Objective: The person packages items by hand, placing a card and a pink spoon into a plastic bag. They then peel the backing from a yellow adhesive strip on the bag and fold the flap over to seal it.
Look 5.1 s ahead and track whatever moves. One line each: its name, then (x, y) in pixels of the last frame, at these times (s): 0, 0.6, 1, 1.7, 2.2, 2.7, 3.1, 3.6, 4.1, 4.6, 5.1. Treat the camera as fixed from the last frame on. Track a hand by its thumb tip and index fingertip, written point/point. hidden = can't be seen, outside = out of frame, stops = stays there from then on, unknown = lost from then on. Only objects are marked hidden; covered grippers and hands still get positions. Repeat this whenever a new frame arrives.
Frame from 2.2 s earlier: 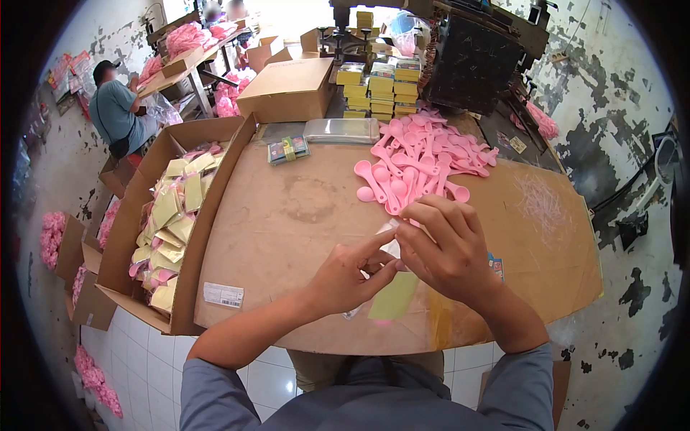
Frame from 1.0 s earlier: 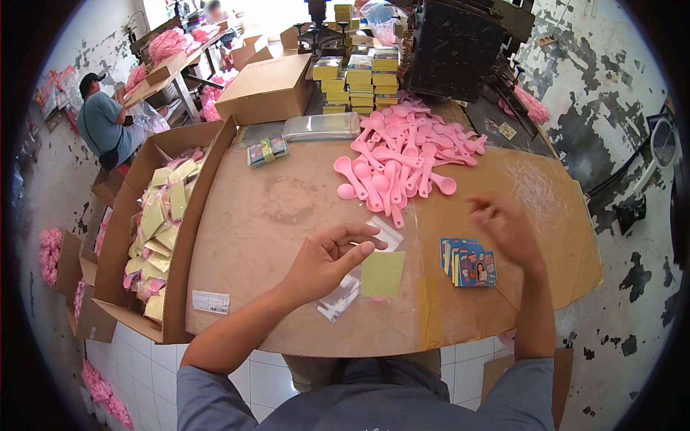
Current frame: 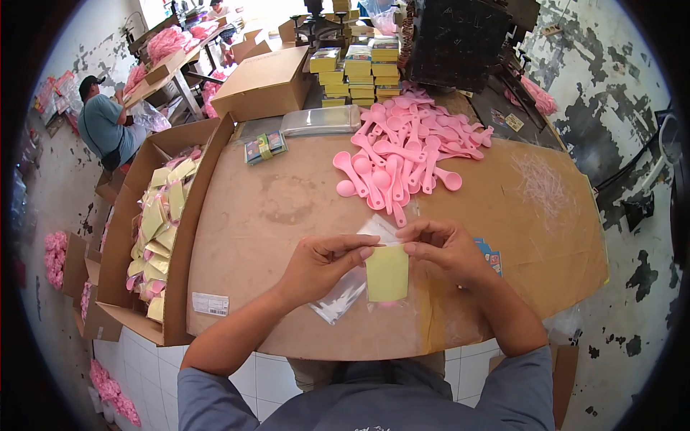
clear bag packed with yellow-backed card and pink spoon: (387, 274) (387, 272) (384, 272) (381, 264) (359, 219) (163, 156) hidden hidden hidden hidden hidden
clear plastic bag: (347, 287) (347, 287) (347, 287) (347, 287) (347, 287) (347, 287) (355, 271) (348, 273) stops
blue picture card with yellow back: (493, 263) (493, 263) (493, 263) (493, 263) (493, 263) (493, 263) (479, 272) (418, 276) (408, 256) (413, 245) (395, 255)
left hand: (367, 253)/(374, 242) (364, 255)/(376, 244) (363, 252)/(372, 246) (356, 239)/(367, 228) (332, 224)/(335, 206) (343, 226)/(337, 214) (358, 250)/(349, 241) (359, 248)/(364, 227) (364, 251)/(370, 223) (373, 263)/(370, 222) (370, 262)/(369, 220)
right hand: (407, 249)/(401, 238) (413, 246)/(403, 239) (411, 251)/(402, 242) (402, 270)/(394, 253) (428, 242)/(420, 229) (477, 257)/(477, 237) (478, 254)/(481, 249) (423, 253)/(412, 239) (408, 241)/(405, 231) (413, 231)/(411, 221) (413, 253)/(411, 242)

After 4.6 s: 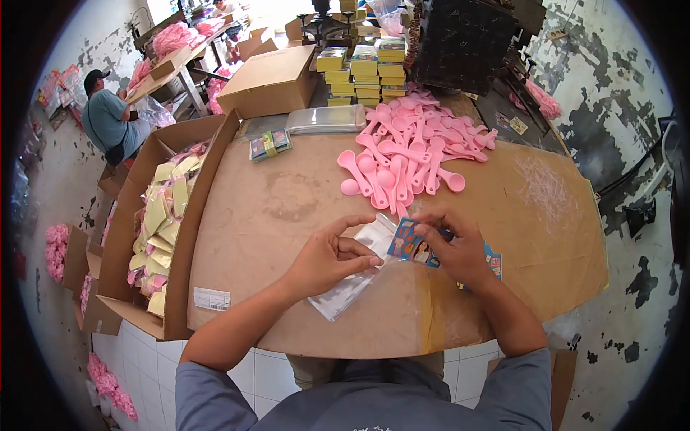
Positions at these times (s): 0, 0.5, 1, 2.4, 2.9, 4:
clear plastic bag: (354, 272) (354, 272) (358, 279) (357, 280) (362, 285) (361, 293)
blue picture card with yellow back: (417, 244) (399, 254) (361, 279) (361, 276) (366, 283) (362, 292)
pink plastic spoon: (434, 169) (434, 169) (434, 169) (417, 223) (408, 228) (403, 235)
left hand: (376, 261)/(374, 221) (373, 260)/(372, 219) (376, 267)/(380, 231) (376, 261)/(382, 232) (379, 262)/(388, 248) (380, 262)/(389, 244)
right hand: (416, 231)/(414, 221) (416, 253)/(413, 242) (403, 252)/(398, 246) (420, 219)/(431, 177) (413, 227)/(424, 185) (416, 226)/(424, 194)

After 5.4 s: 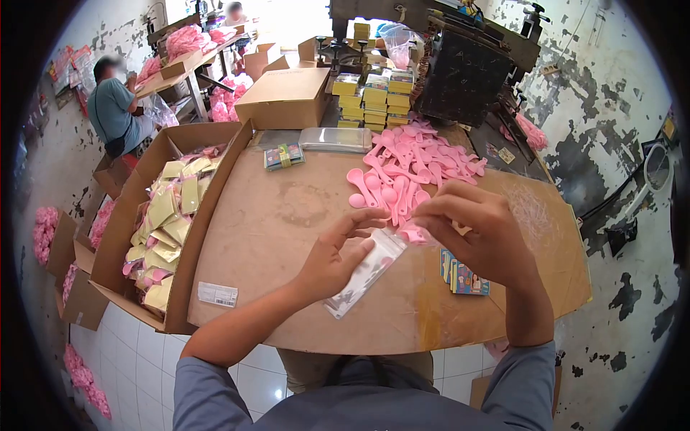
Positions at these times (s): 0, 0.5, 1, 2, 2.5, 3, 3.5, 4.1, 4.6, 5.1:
clear plastic bag: (395, 232) (385, 282) (372, 278) (379, 274) (384, 262) (388, 262) (389, 265) (386, 250) (182, 150) hidden
blue picture card with yellow back: hidden (385, 287) (372, 284) (378, 277) (384, 263) (387, 264) (389, 265) (386, 250) (182, 150) hidden
pink plastic spoon: (410, 232) hidden hidden (376, 291) (384, 277) (388, 278) (390, 281) (388, 269) hidden hidden
left hand: (374, 243)/(382, 213) (394, 265)/(401, 237) (383, 263)/(379, 221) (383, 249)/(390, 246) (373, 242)/(379, 237) (368, 248)/(377, 241) (367, 250)/(376, 242) (378, 250)/(380, 242) (325, 196)/(327, 184) (364, 253)/(358, 240)
right hand: (425, 224)/(425, 214) (401, 239)/(400, 229) (387, 240)/(386, 223) (505, 212)/(504, 200) (403, 247)/(397, 238) (409, 245)/(404, 240) (412, 248)/(406, 244) (403, 259)/(397, 237) (464, 241)/(463, 227) (468, 267)/(469, 260)

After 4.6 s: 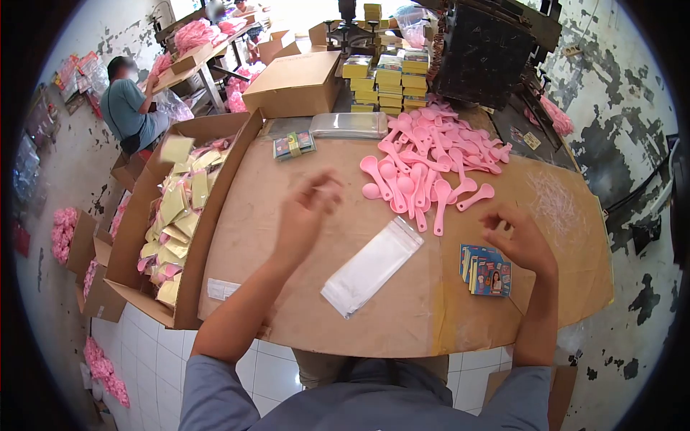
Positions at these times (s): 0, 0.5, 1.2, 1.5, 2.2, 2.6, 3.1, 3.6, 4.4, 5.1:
clear plastic bag: (373, 266) (373, 266) (374, 265) (377, 263) (376, 273) (380, 271) (382, 270) (380, 291) (406, 288) (402, 284)
blue picture card with yellow back: (494, 278) (495, 275) (414, 258) (425, 249) (415, 253) (383, 272) (387, 270) (387, 286) (411, 294) (399, 301)
pink plastic spoon: (441, 204) (441, 204) (441, 204) (441, 204) (441, 204) (441, 204) (448, 235) (435, 253) (404, 292) (390, 315)
left hand: (332, 189)/(335, 175) (377, 249)/(371, 234) (370, 234)/(373, 222) (383, 241)/(381, 214) (397, 266)/(399, 233) (391, 259)/(396, 234) (394, 255)/(399, 234) (397, 265)/(406, 255) (401, 269)/(415, 255) (402, 268)/(414, 241)
right hand: (486, 238)/(486, 222) (490, 266)/(491, 258) (423, 269)/(410, 252) (430, 254)/(421, 236) (429, 248)/(427, 228) (450, 228)/(440, 211) (450, 240)/(450, 233) (441, 258)/(449, 245) (431, 274)/(424, 264) (435, 240)/(432, 227)

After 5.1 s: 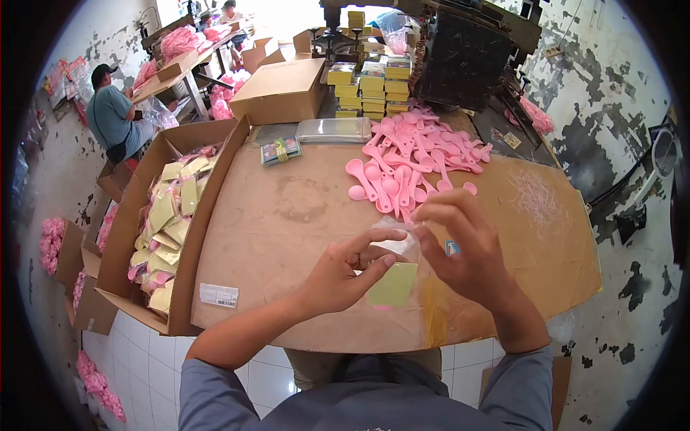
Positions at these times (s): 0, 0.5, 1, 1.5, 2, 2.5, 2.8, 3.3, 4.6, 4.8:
clear plastic bag: (392, 276) (387, 283) (386, 271) (388, 271) (396, 263) (398, 265) (397, 267) (392, 249) hidden hidden
blue picture card with yellow back: (392, 284) (388, 290) (386, 277) (388, 277) (396, 265) (398, 266) (397, 267) (392, 249) hidden hidden
pink plastic spoon: (383, 305) (370, 309) hidden hidden hidden hidden (394, 293) hidden hidden hidden
clear plastic bag: (353, 285) (353, 285) (353, 285) (353, 285) (353, 285) (353, 285) (353, 285) (353, 285) (370, 260) (370, 260)
blue picture card with yellow back: (481, 258) (481, 258) (481, 258) (481, 258) (481, 258) (481, 258) (481, 258) (481, 258) (473, 256) (439, 252)
left hand: (391, 262)/(401, 235) (390, 271)/(400, 240) (381, 251)/(389, 224) (383, 243)/(387, 220) (379, 245)/(384, 236) (371, 239)/(384, 236) (377, 248)/(384, 238) (375, 233)/(377, 208) (364, 240)/(360, 232) (363, 242)/(360, 230)
right hand: (421, 232)/(418, 219) (419, 217)/(419, 207) (551, 207)/(548, 188) (406, 266)/(400, 237) (415, 242)/(409, 236) (424, 244)/(415, 239) (417, 245)/(412, 239) (411, 259)/(406, 248) (478, 247)/(476, 238) (434, 252)/(431, 243)

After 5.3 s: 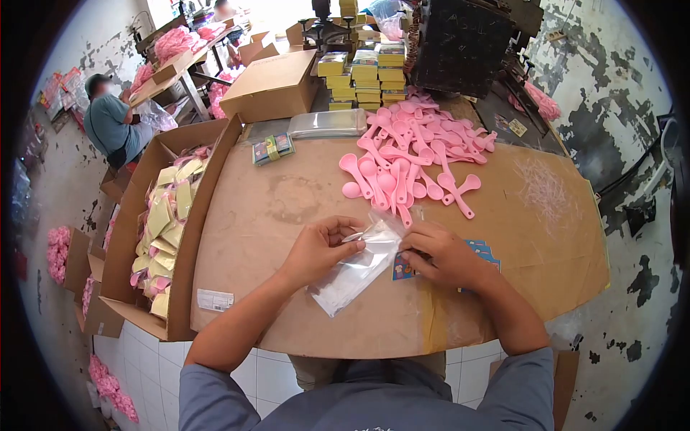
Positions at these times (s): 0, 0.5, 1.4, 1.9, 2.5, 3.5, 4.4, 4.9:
clear plastic bag: (358, 265) (357, 253) (360, 262) (359, 264) (364, 272) (366, 264) (362, 289) (360, 298)
blue picture card with yellow back: (410, 265) (407, 270) (412, 249) (400, 246) (367, 270) (366, 262) (363, 286) (354, 305)
pink plastic spoon: (455, 194) (455, 194) (455, 194) (455, 194) (455, 194) (454, 193) (400, 253) (359, 285)
left hand: (361, 242)/(362, 224) (344, 223)/(347, 197) (378, 263)/(370, 217) (375, 260)/(371, 217) (376, 267)/(381, 231) (372, 250)/(378, 232) (380, 263)/(385, 252) (376, 263)/(389, 257)
right hand: (411, 259)/(408, 251) (404, 264)/(397, 255) (409, 242)/(409, 231) (416, 246)/(411, 233) (397, 263)/(395, 255) (461, 210)/(465, 202) (421, 249)/(404, 233) (402, 277)/(379, 248)

